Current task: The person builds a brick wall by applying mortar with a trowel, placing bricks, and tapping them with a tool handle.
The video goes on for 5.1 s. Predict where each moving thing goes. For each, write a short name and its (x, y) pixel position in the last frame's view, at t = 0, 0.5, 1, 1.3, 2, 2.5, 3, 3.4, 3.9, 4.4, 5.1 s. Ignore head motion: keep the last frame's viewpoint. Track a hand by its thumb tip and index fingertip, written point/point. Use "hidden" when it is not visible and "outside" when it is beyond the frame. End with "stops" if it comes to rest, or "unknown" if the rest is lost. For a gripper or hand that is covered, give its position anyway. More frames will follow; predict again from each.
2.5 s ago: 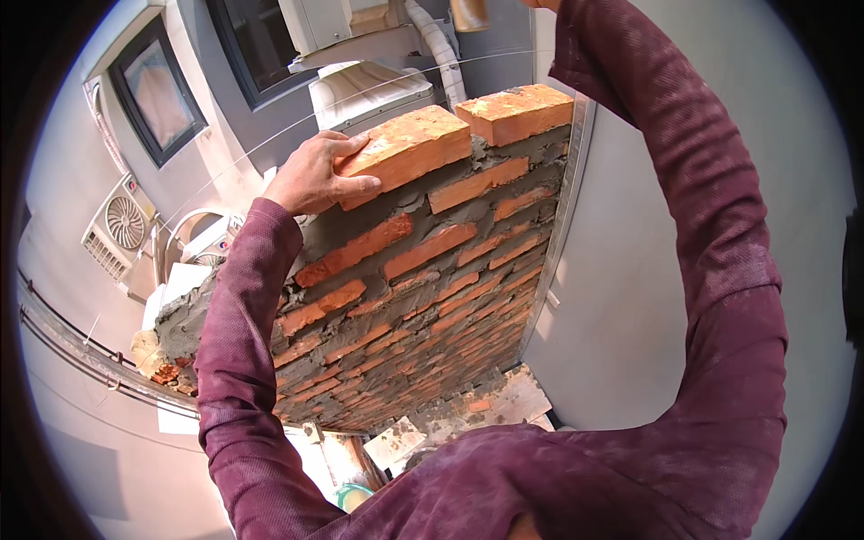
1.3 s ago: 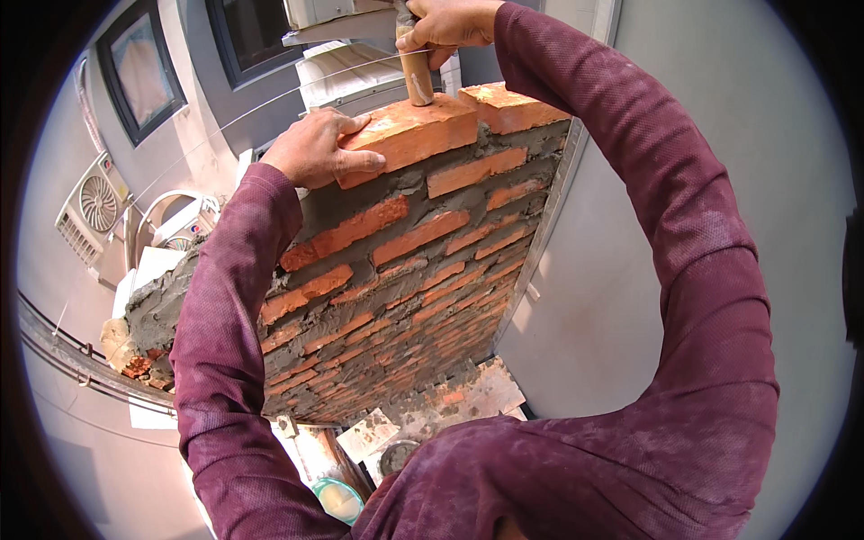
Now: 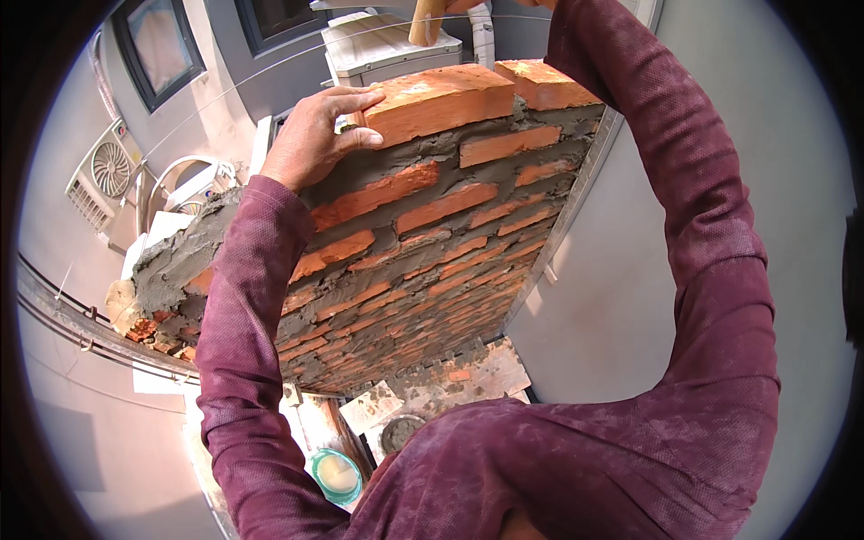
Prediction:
steel trowel with wooden handle: (427, 19) (423, 21) (413, 16) (422, 19) (443, 3) (511, 9) (450, 201) (504, 167) (535, 202) (400, 246) (439, 423)
left hand: (377, 143)/(379, 93) (376, 147)/(379, 97) (375, 151)/(375, 101) (376, 148)/(376, 103) (380, 152)/(381, 102) (370, 139)/(370, 106) (400, 109)/(409, 91) (404, 127)/(407, 94) (405, 116)/(405, 88) (343, 403)/(362, 350) (319, 492)/(336, 475)
right hand: outside (409, 21)/(412, 22) (401, 28)/(408, 35) (411, 5)/(416, 10) (433, 16)/(434, 14) outside (488, 254)/(502, 243) (538, 207)/(550, 203) (540, 238)/(524, 249) (404, 295)/(396, 300) (427, 464)/(436, 454)

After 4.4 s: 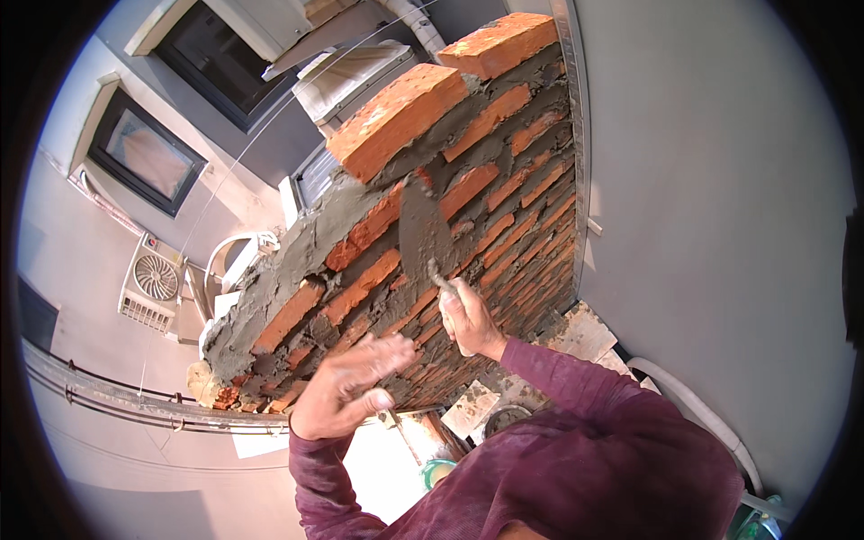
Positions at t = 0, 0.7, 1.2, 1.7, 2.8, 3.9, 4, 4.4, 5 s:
steel trowel with wooden handle: (428, 250) (528, 404) (526, 440) (512, 444) (514, 439) (317, 198) (303, 208) (317, 288) (460, 353)
left hand: (398, 406)/(410, 354) (430, 501)/(444, 480) (518, 537)/(512, 518) (529, 531)/(521, 518) (535, 529)/(529, 517) (475, 503)/(477, 497) (477, 497)/(480, 491) (471, 469)/(474, 464) (472, 506)/(479, 499)
right hand: (446, 293)/(442, 300) (525, 447)/(533, 435) (529, 459)/(533, 449) (518, 458)/(519, 457) (530, 458)/(527, 448) (417, 202)/(375, 183) (408, 222)/(373, 200) (350, 289)/(356, 315) (483, 403)/(497, 389)

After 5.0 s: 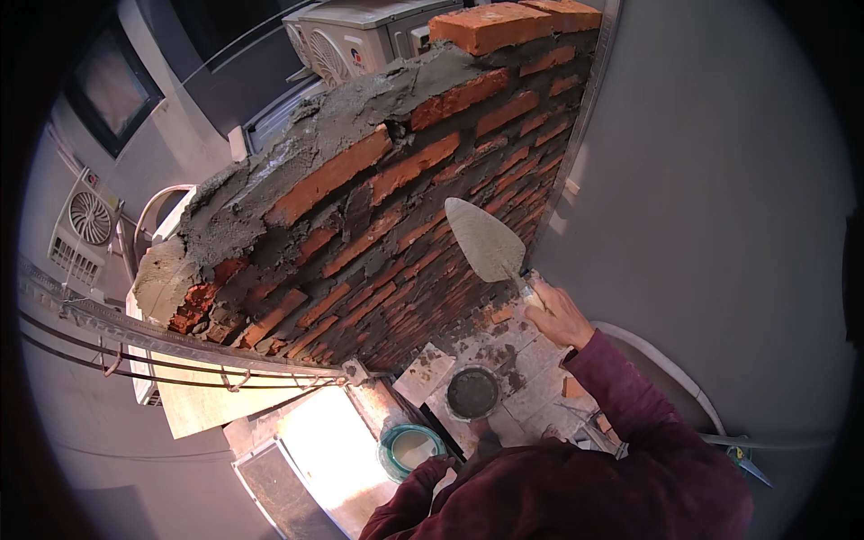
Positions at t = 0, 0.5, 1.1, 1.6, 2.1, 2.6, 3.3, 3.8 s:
steel trowel with wooden handle: (495, 254) (501, 375) (482, 398) (479, 399) (495, 362) (346, 81) (374, 123) (286, 77)
left hand: (452, 465)/(456, 457) (523, 479)/(506, 463) (526, 481)/(514, 472) (523, 481)/(511, 472) (510, 444)/(494, 433) (454, 467)/(452, 465) (438, 428)/(437, 428) (453, 427)/(451, 425)
right hand: (523, 304)/(530, 294) (518, 388)/(518, 387) (499, 407)/(501, 407) (502, 408)/(498, 405) (547, 375)/(543, 369) (448, 106)/(435, 74) (453, 171)/(472, 146) (328, 36)/(324, 38)

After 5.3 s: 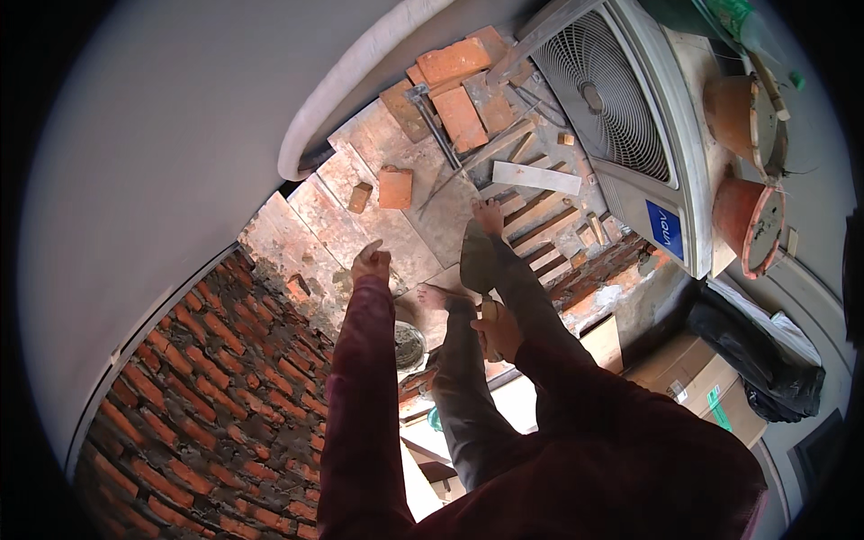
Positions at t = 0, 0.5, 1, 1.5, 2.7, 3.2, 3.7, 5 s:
steel trowel with wooden handle: (479, 270) (514, 252) (499, 255) (509, 247) outside hidden outside hidden
dark grey-brown brick: (404, 109) (404, 109) (404, 109) (410, 97) outside outside hidden outside
hammer with dark handle: (435, 126) (417, 122) (372, 143) (387, 134) hidden hidden hidden hidden
left hand: (386, 253)/(381, 243) (431, 145)/(426, 154) (399, 159)/(392, 165) (441, 109)/(393, 111) outside/(286, 518) outside unknown
right hand: (472, 324)/(479, 313) (494, 296)/(502, 291) (488, 294)/(494, 290) (495, 291)/(503, 287) outside/(245, 525) outside outside unknown

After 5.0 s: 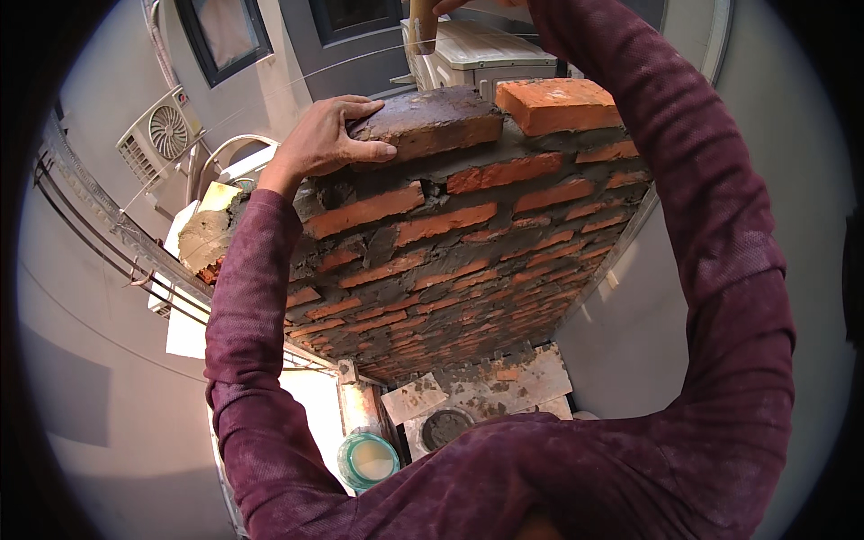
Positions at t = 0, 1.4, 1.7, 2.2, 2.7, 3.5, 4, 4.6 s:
steel trowel with wooden handle: (424, 22) (385, 53) (386, 64) (402, 50) (390, 56) (399, 57) (618, 93) (527, 174)
dark grey-brown brick: (425, 124) (416, 135) (412, 136) (419, 134) (414, 136) (421, 135) (422, 135) (428, 127)
left hand: (389, 157)/(376, 104) (363, 165)/(361, 128) (362, 166)/(356, 129) (362, 163)/(362, 125) (360, 170)/(357, 129) (364, 158)/(358, 126) (362, 143)/(361, 122) (379, 153)/(378, 121)
right hand: outside (363, 48)/(377, 40) (365, 51)/(376, 44) (383, 34)/(393, 33) (375, 47)/(383, 40) (382, 24)/(389, 26) (628, 44)/(602, 42) (569, 215)/(574, 208)

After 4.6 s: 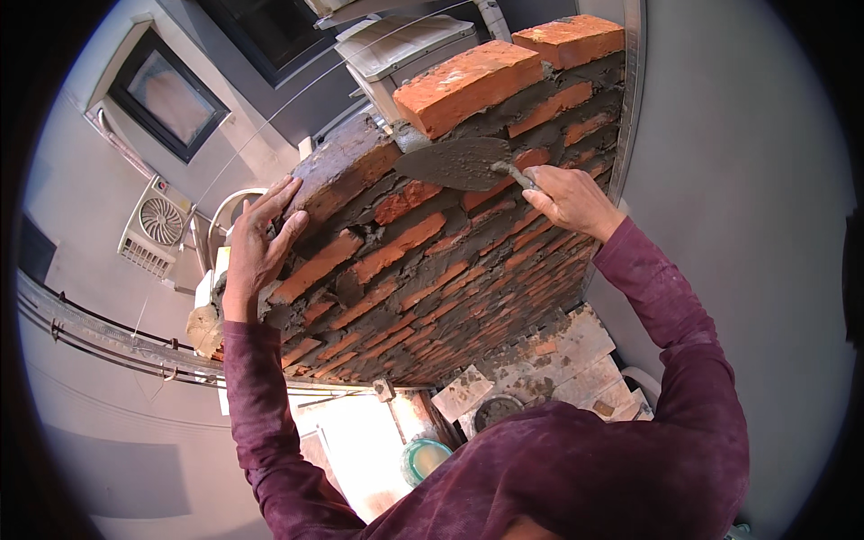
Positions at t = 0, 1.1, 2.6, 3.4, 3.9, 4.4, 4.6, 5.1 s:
steel trowel with wooden handle: (473, 165) (551, 472) hidden (659, 486) (629, 416) (503, 372) (508, 364) (535, 269)
dark grey-brown brick: (340, 169) hidden hidden hidden (319, 193) stops
orange brick: hidden (642, 470) (653, 470) (664, 482) (529, 509) (261, 431) (212, 323) (216, 279)
left hand: (305, 213)/(297, 181) (443, 490)/(455, 478) (620, 481)/(633, 454) (596, 448)/(586, 471) (536, 513)/(529, 443) (300, 412)/(264, 323) (236, 326)/(210, 249) (232, 288)/(230, 216)
right hand: (530, 193)/(537, 182) (527, 488)/(528, 492) (542, 490)/(535, 492) (630, 495)/(629, 490) (581, 452)/(588, 438) (490, 445)/(500, 423) (532, 430)/(521, 426) (573, 350)/(552, 346)

